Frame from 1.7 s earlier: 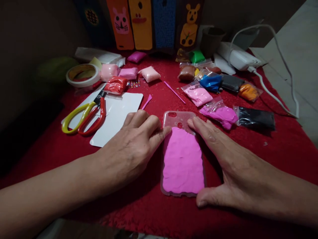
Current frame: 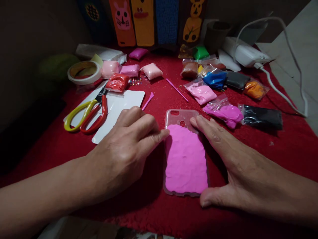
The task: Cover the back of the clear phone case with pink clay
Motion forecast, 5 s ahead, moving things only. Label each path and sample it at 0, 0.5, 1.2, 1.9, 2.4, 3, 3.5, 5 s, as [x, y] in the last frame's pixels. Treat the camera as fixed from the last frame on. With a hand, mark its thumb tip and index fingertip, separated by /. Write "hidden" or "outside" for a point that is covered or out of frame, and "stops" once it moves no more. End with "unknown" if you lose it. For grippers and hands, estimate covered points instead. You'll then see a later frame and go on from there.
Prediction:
left hand: [155, 140]/[171, 136] [160, 144]/[169, 132] [151, 133]/[171, 131] [165, 142]/[170, 132] [167, 139]/[170, 130] [171, 154]/[176, 144] [172, 154]/[181, 141] [158, 133]/[179, 125]

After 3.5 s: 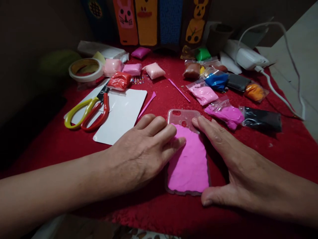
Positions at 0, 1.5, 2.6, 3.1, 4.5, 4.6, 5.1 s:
left hand: [174, 152]/[182, 140] [159, 132]/[181, 124] [166, 144]/[185, 136] [167, 134]/[185, 125] [149, 148]/[176, 141] [148, 150]/[177, 141] [154, 165]/[176, 151]
right hand: [199, 191]/[198, 121] [198, 192]/[196, 121] [198, 191]/[196, 120] [198, 191]/[196, 121] [199, 198]/[195, 121] stops

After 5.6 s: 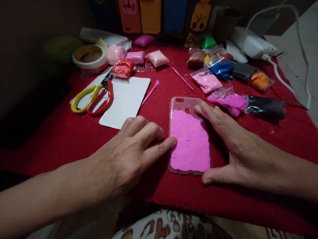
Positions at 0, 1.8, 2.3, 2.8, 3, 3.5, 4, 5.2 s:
left hand: [156, 153]/[179, 142] [154, 158]/[176, 151] [156, 161]/[172, 142] [155, 171]/[176, 150] [152, 164]/[173, 146] [157, 155]/[173, 135] [161, 172]/[175, 144] [156, 180]/[174, 152]

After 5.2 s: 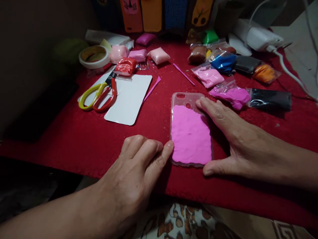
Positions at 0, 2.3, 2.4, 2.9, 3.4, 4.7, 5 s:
left hand: [158, 170]/[175, 145] [167, 149]/[181, 131] [168, 146]/[181, 128] [162, 151]/[175, 130] [160, 157]/[175, 137] [161, 171]/[176, 142] [162, 159]/[177, 136]

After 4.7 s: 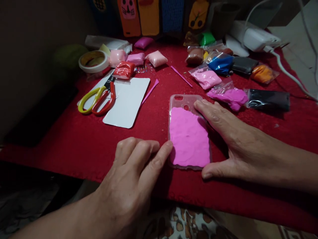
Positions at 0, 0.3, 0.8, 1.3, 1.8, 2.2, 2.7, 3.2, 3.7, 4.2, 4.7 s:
left hand: [159, 175]/[174, 145] [160, 162]/[175, 139] [163, 151]/[177, 130] [161, 151]/[184, 133] [168, 148]/[191, 133] [168, 136]/[189, 125] [168, 125]/[186, 118] [168, 137]/[193, 133] [169, 134]/[192, 129] [171, 129]/[192, 123] [157, 117]/[186, 113]

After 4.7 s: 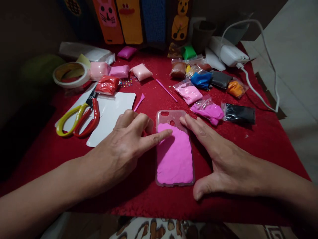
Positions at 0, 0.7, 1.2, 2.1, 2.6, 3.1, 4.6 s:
left hand: [145, 138]/[172, 133] [146, 144]/[166, 136] [149, 143]/[165, 132] [147, 146]/[163, 136] [151, 141]/[163, 128] [152, 144]/[168, 134] [149, 130]/[172, 126]
right hand: [190, 199]/[185, 117] [188, 186]/[185, 120] [188, 184]/[183, 120] [188, 181]/[182, 119] [188, 183]/[183, 121] stops

